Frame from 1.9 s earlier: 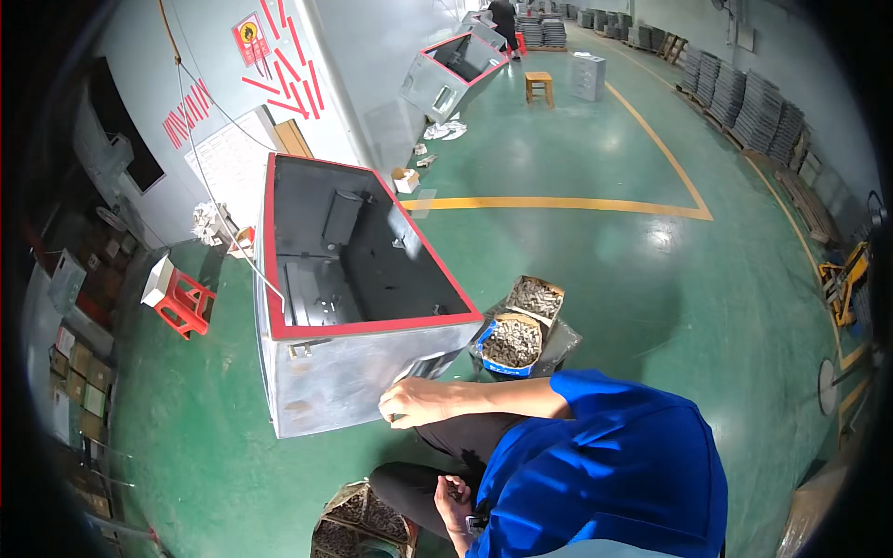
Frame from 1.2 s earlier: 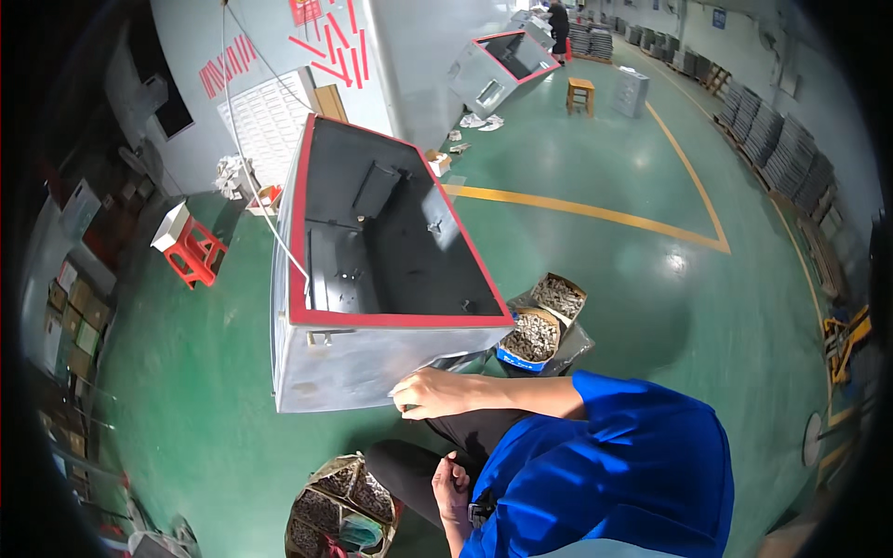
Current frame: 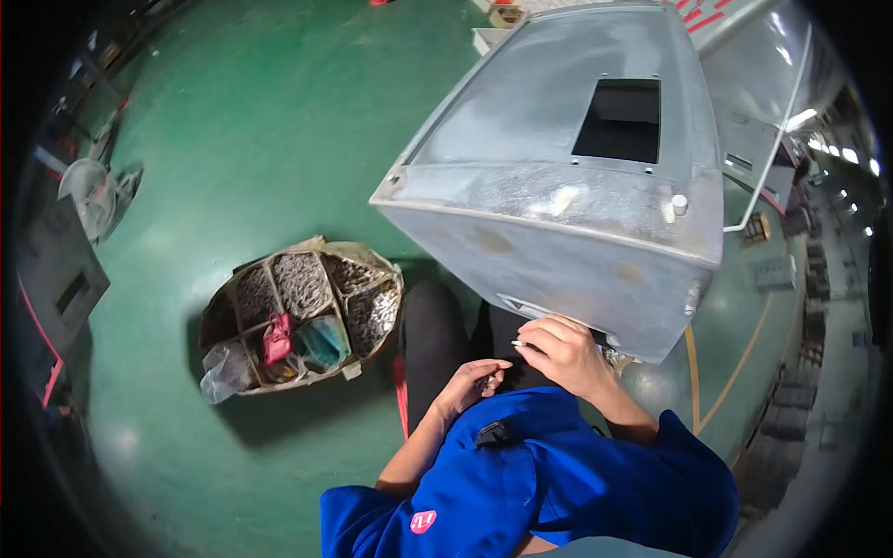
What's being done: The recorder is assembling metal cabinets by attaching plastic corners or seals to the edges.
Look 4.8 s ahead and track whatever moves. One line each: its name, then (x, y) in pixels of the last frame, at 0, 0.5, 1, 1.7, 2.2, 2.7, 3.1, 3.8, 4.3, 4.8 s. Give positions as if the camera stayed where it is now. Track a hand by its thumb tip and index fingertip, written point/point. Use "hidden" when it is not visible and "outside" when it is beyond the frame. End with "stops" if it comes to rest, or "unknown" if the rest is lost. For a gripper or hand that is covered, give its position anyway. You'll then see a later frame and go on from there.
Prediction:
grey metal cabinet with red-taped rim: (565, 181) (520, 433) (576, 319) (571, 176) (553, 197) (606, 261) (646, 324) (698, 297) (535, 273) (477, 224)
handful of small masking plugs: (487, 381) hidden hidden hidden hidden hidden hidden hidden (460, 380) hidden
small white masking plug: (518, 343) (501, 380) (505, 431) (606, 318) (653, 247) (646, 280) (637, 347) hidden hidden (545, 298)
left hand: (495, 366)/(508, 366) (517, 350)/(522, 359) (516, 326)/(522, 326) (393, 334)/(398, 332) (412, 325)/(424, 313) (434, 326)/(448, 310) (528, 334)/(537, 329) (511, 348)/(516, 337) (449, 347)/(461, 328) (406, 367)/(417, 347)
right hand: (525, 347)/(530, 342) (509, 378)/(510, 372) (510, 427)/(510, 422) (578, 333)/(577, 331) (659, 250)/(657, 248) (656, 282)/(658, 279) (648, 349)/(648, 339) (555, 441)/(550, 430) (545, 396)/(540, 388) (555, 300)/(552, 293)

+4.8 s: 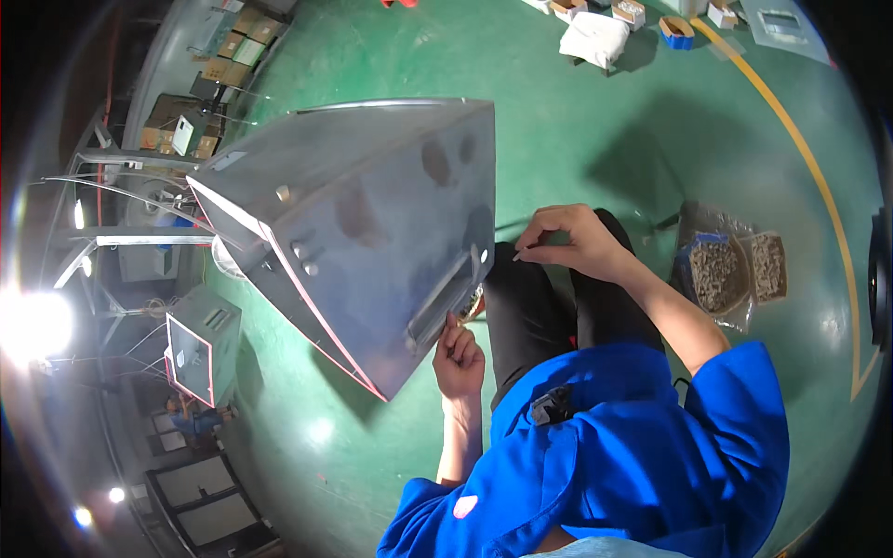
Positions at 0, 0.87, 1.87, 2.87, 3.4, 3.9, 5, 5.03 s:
grey metal cabinet with red-taped rim: (356, 230) (333, 259) (209, 331) stops
small white masking plug: (518, 257) (751, 499) hidden outside hidden hidden hidden hidden
left hand: (444, 329)/(451, 312) (428, 331)/(431, 329) (513, 327)/(519, 326) (522, 301)/(531, 304) (517, 307)/(524, 311) (530, 309)/(535, 312) (548, 297)/(554, 304) (548, 298)/(555, 305)
right hand: (531, 257)/(529, 249) (598, 470)/(611, 439) unknown

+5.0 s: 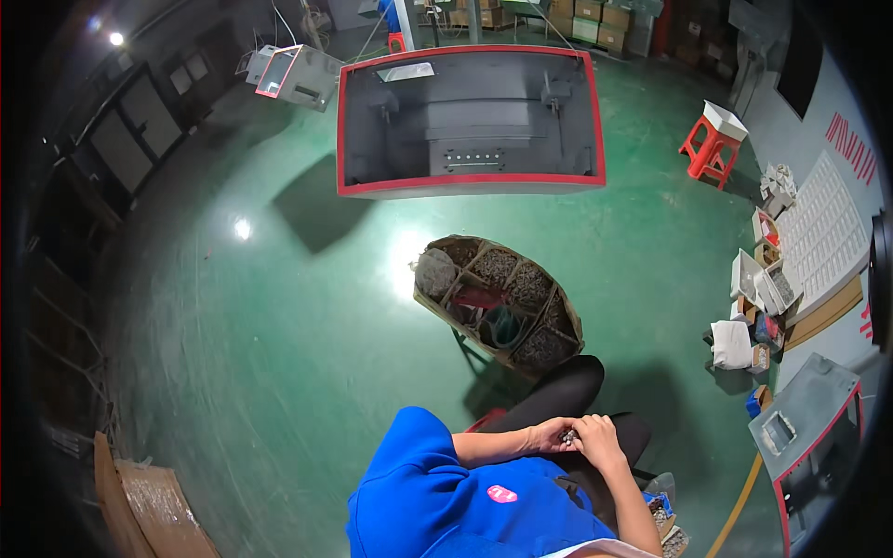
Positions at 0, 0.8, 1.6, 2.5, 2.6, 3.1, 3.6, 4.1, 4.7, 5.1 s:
grey metal cabinet with red-taped rim: (812, 446) (812, 446) (808, 445) (794, 446) (789, 441) (776, 426) (773, 406) (764, 401) (771, 414) (774, 406)
handful of small masking plugs: (569, 437) (546, 428) (546, 434) (555, 441) (555, 443) (554, 444) (559, 444) (553, 445) (551, 443) (559, 447)
left hand: (579, 421)/(580, 429) (561, 415)/(565, 424) (572, 423)/(573, 430) (572, 436)/(574, 442) (571, 437)/(573, 443) (568, 444)/(574, 448) (576, 439)/(581, 448) (575, 441)/(575, 449) (573, 436)/(569, 446) (577, 441)/(578, 449)
right hand: (575, 441)/(577, 429) (563, 433)/(565, 428) (764, 395)/(771, 408) (761, 460)/(743, 474) (758, 473)/(738, 491) (767, 508)/(752, 513) (779, 493)/(767, 492) (769, 502)/(763, 496) (760, 495)/(752, 482) (690, 488)/(690, 482)

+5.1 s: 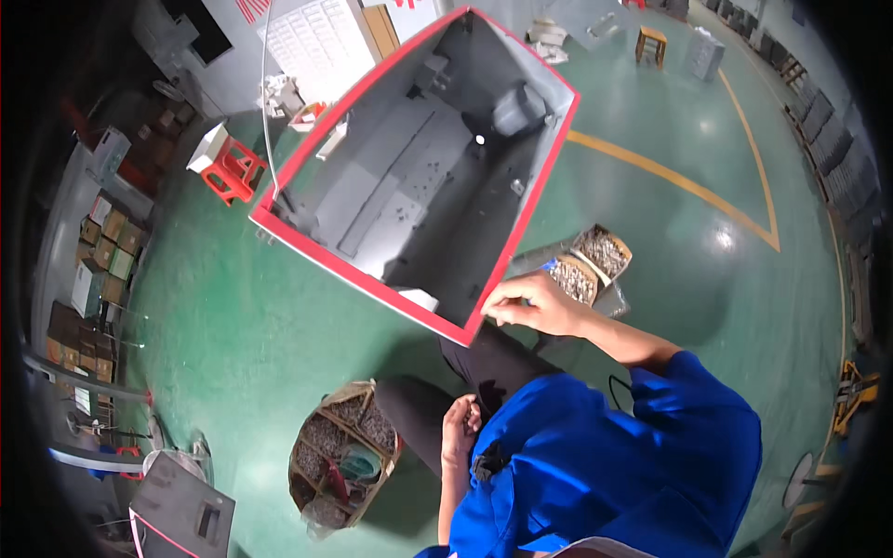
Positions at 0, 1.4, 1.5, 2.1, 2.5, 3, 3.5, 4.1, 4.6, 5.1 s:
grey metal cabinet with red-taped rim: (419, 181) (374, 243) (374, 243) (374, 243) (374, 243) (345, 252) (281, 358) stops
handful of small masking plugs: (470, 418) (466, 412) (464, 410) (461, 411) (480, 399) hidden hidden hidden hidden hidden
left hand: (463, 400)/(473, 397) (457, 394)/(468, 389) (471, 400)/(469, 386) (451, 389)/(463, 386) (479, 380)/(486, 376) (472, 383)/(488, 386) (474, 384)/(483, 383) (477, 376)/(482, 369) (476, 375)/(486, 379) (464, 395)/(482, 405)
right hand: (497, 313)/(490, 311) (466, 399)/(464, 391) (467, 402)/(463, 391) (530, 359)/(535, 359) (531, 299)/(530, 287) (509, 317)/(510, 312) (485, 396)/(486, 386) (495, 376)/(492, 370) (494, 382)/(489, 375) (475, 405)/(469, 399)

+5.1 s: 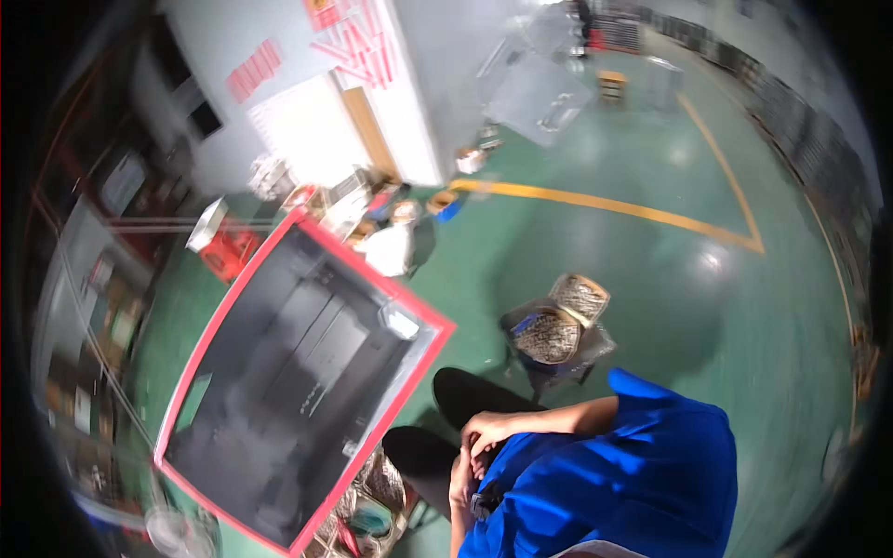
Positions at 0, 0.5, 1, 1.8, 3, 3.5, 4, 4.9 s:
grey metal cabinet with red-taped rim: (533, 95) (533, 95) (533, 95) (533, 95) (533, 95) (533, 95) (533, 95) (522, 117)
handful of small masking plugs: hidden hidden hidden hidden (471, 424) (449, 364) (434, 353) (407, 334)
left hand: (466, 443)/(486, 452) (468, 437)/(484, 449) (485, 439)/(494, 455) (471, 445)/(479, 460) (459, 395)/(475, 405) (430, 340)/(437, 336) (414, 344)/(422, 336) (403, 315)/(413, 318)
right hand: (478, 453)/(472, 447) (485, 438)/(480, 434) (569, 325)/(568, 326) (551, 341)/(553, 323) (566, 309)/(574, 308) (399, 355)/(398, 349) (409, 362)/(406, 352) (526, 106)/(528, 110)

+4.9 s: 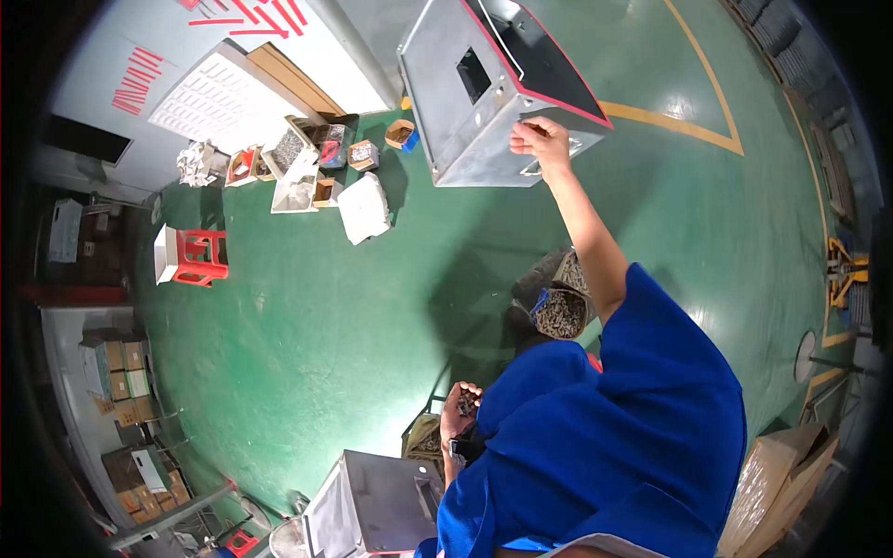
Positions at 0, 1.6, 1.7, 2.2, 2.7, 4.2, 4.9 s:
grey metal cabinet with red-taped rim: (491, 95) (474, 115) (468, 124) (490, 141) (480, 158) (457, 212) (479, 240)
handful of small masking plugs: (467, 403) hidden (477, 419) (461, 426) (458, 428) (482, 454) (547, 419)
left hand: (455, 386)/(465, 388) (460, 402)/(469, 398) (457, 406)/(468, 404) (446, 407)/(458, 410) (445, 407)/(457, 410) (471, 439)/(480, 441) (534, 403)/(547, 407)
right hand: (517, 125)/(519, 126) (538, 140)/(540, 134) (535, 152)/(539, 147) (547, 190)/(554, 193) (538, 216)/(542, 214) (476, 283)/(469, 293) (540, 410)/(542, 402)

